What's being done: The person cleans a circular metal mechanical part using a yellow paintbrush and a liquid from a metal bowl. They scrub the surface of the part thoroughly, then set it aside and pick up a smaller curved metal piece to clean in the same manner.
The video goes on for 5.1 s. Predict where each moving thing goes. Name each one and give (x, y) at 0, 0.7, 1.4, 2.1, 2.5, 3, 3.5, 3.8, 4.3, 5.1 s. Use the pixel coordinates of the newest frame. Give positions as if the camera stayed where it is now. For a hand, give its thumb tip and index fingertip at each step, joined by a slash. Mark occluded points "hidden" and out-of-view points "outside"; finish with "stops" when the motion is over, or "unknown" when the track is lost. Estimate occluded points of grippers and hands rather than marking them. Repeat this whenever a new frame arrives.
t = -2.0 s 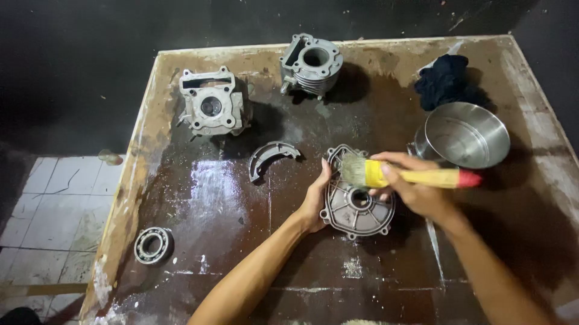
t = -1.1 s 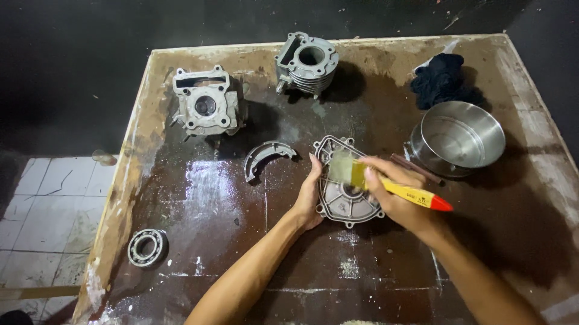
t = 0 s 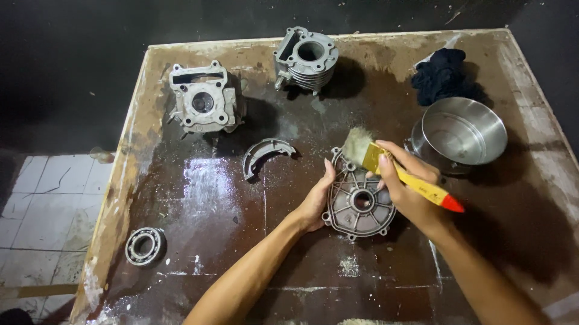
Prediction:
ribbed metal gearbox cover: (358, 194) (355, 195) (353, 189) (346, 177) (346, 177) (346, 177) (342, 174) (342, 174) (351, 184) (328, 167)
yellow paintbrush with red tip: (402, 174) (397, 176) (395, 180) (396, 176) (390, 180) (399, 172) (388, 185) (394, 181) stops
left hand: (326, 159)/(363, 172) (321, 160)/(361, 174) (314, 158)/(347, 166) (310, 154)/(345, 158) (310, 154)/(349, 160) (310, 154)/(350, 160) (306, 153)/(346, 159) (307, 153)/(348, 159) (317, 156)/(353, 164) (289, 155)/(325, 149)
right hand: (379, 160)/(373, 146) (376, 164)/(371, 149) (383, 160)/(377, 148) (371, 166)/(369, 150) (378, 161)/(373, 148) (382, 158)/(380, 141) (361, 178)/(355, 164) (365, 175)/(357, 163) (371, 172)/(366, 153) (367, 176)/(360, 161)

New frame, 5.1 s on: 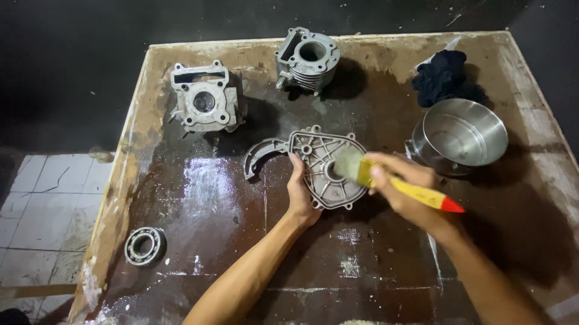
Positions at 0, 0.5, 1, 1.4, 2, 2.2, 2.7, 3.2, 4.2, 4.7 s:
ribbed metal gearbox cover: (329, 167) (315, 161) (317, 162) (318, 161) (325, 162) (329, 164) (337, 171) (345, 174) stops
yellow paintbrush with red tip: (397, 184) (392, 189) (391, 192) (399, 176) (400, 176) (394, 188) (388, 187) (399, 175) (384, 189) (377, 189)
left hand: (291, 154)/(326, 149) (274, 154)/(303, 139) (277, 154)/(308, 141) (277, 152)/(311, 141) (284, 150)/(320, 141) (287, 152)/(321, 146) (301, 153)/(344, 156) (310, 154)/(345, 158) (307, 154)/(336, 159) (307, 153)/(347, 162)
right hand: (368, 176)/(361, 161) (364, 181)/(356, 168) (375, 172)/(369, 157) (372, 172)/(365, 159) (384, 161)/(380, 144) (366, 178)/(359, 166) (374, 170)/(367, 155) (386, 156)/(383, 140) (360, 179)/(353, 165) (360, 175)/(357, 156)

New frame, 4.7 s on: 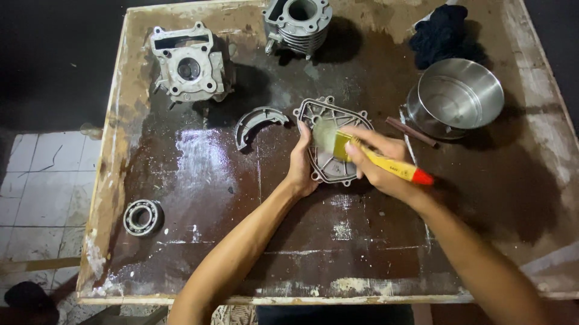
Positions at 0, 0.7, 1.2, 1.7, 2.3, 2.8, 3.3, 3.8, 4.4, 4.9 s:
ribbed metal gearbox cover: (336, 142) (344, 149) (348, 152) (333, 143) (329, 146) (331, 145) (341, 148) (344, 151) (354, 161) (343, 149)
yellow paintbrush with red tip: (371, 156) (377, 154) (386, 147) (371, 158) (493, 80) (495, 65) (384, 146) (390, 158) (400, 149) (385, 169)
left hand: (299, 123)/(341, 131) (304, 123)/(347, 127) (310, 124)/(352, 133) (291, 118)/(334, 120) (294, 119)/(321, 116) (294, 118)/(323, 116) (304, 118)/(341, 125) (304, 119)/(346, 129) (320, 125)/(356, 143) (304, 119)/(343, 127)
right hand: (353, 143)/(350, 123) (356, 144)/(354, 123) (356, 142)/(349, 126) (348, 149)/(341, 136) (481, 75)/(484, 73) (474, 54)/(461, 46) (357, 136)/(350, 123) (365, 145)/(357, 130) (374, 139)/(367, 125) (361, 159)/(351, 146)

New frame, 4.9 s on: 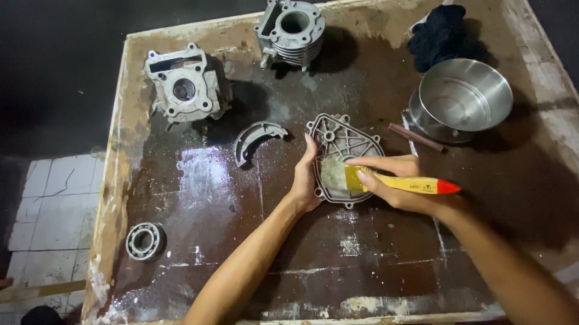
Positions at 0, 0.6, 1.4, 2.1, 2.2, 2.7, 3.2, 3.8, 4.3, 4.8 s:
ribbed metal gearbox cover: (346, 162) (343, 158) (340, 154) (347, 161) (352, 163) (350, 163) (349, 162) (351, 163) (359, 177) (340, 153)
yellow paintbrush with red tip: (389, 181) (391, 174) (402, 160) (395, 171) (403, 161) (393, 177) (392, 169) (396, 167) (411, 151) (394, 169)
left hand: (305, 134)/(344, 139) (297, 135)/(329, 135) (296, 134)/(335, 132) (303, 133)/(344, 135) (310, 135)/(351, 139) (307, 136)/(350, 144) (307, 135)/(347, 137) (309, 134)/(346, 138) (327, 141)/(357, 146) (298, 133)/(334, 130)
right hand: (364, 172)/(353, 158) (367, 161)/(358, 148) (375, 149)/(368, 133) (374, 156)/(366, 142) (377, 148)/(372, 134) (372, 163)/(365, 146) (374, 153)/(370, 136) (378, 150)/(373, 135) (390, 139)/(384, 123) (366, 158)/(359, 143)

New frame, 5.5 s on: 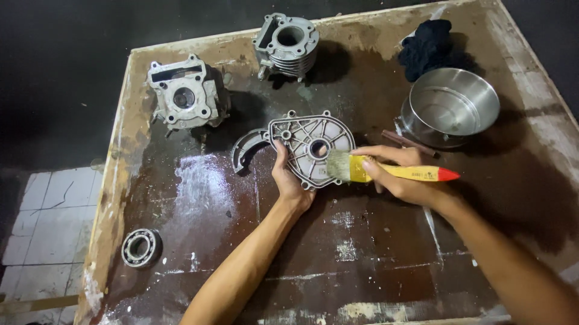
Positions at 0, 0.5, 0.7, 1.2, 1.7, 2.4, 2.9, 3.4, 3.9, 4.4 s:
ribbed metal gearbox cover: (313, 149) (321, 150) (322, 150) (325, 151) (323, 150) (341, 159) (342, 161) (346, 168) (348, 169) (354, 173)
yellow paintbrush with red tip: (392, 170) (400, 159) (406, 153) (408, 153) (407, 160) (402, 161) (387, 175) (387, 170) (389, 171) (392, 170)
left hand: (275, 140)/(307, 128) (282, 138)/(315, 130) (283, 137)/(314, 128) (285, 138)/(319, 134) (285, 138)/(317, 130) (300, 139)/(338, 138) (303, 138)/(344, 144) (308, 139)/(350, 144) (309, 140)/(348, 148) (317, 142)/(356, 151)
right hand: (370, 155)/(361, 145) (377, 145)/(370, 132) (380, 144)/(374, 131) (382, 142)/(373, 130) (381, 151)/(371, 140) (377, 148)/(371, 138) (359, 165)/(352, 151) (371, 155)/(363, 141) (367, 158)/(364, 140) (365, 160)/(360, 144)

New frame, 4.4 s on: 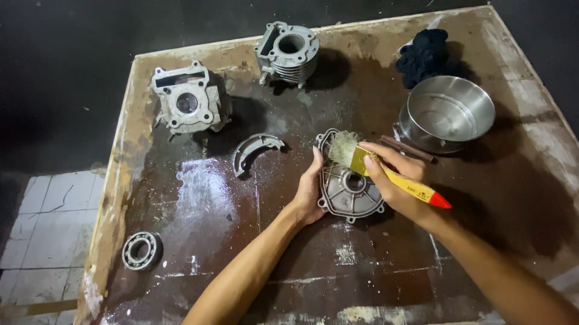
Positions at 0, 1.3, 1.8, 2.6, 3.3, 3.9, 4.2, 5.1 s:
yellow paintbrush with red tip: (388, 174) (380, 188) (384, 174) (391, 172) (392, 169) (393, 166) (396, 171) (391, 175)
right hand: (362, 165)/(357, 149) (357, 178)/(349, 164) (365, 162)/(359, 150) (364, 161)/(357, 153) (370, 157)/(363, 146) (368, 160)/(359, 150) (371, 159)/(364, 148) (369, 160)/(364, 146)

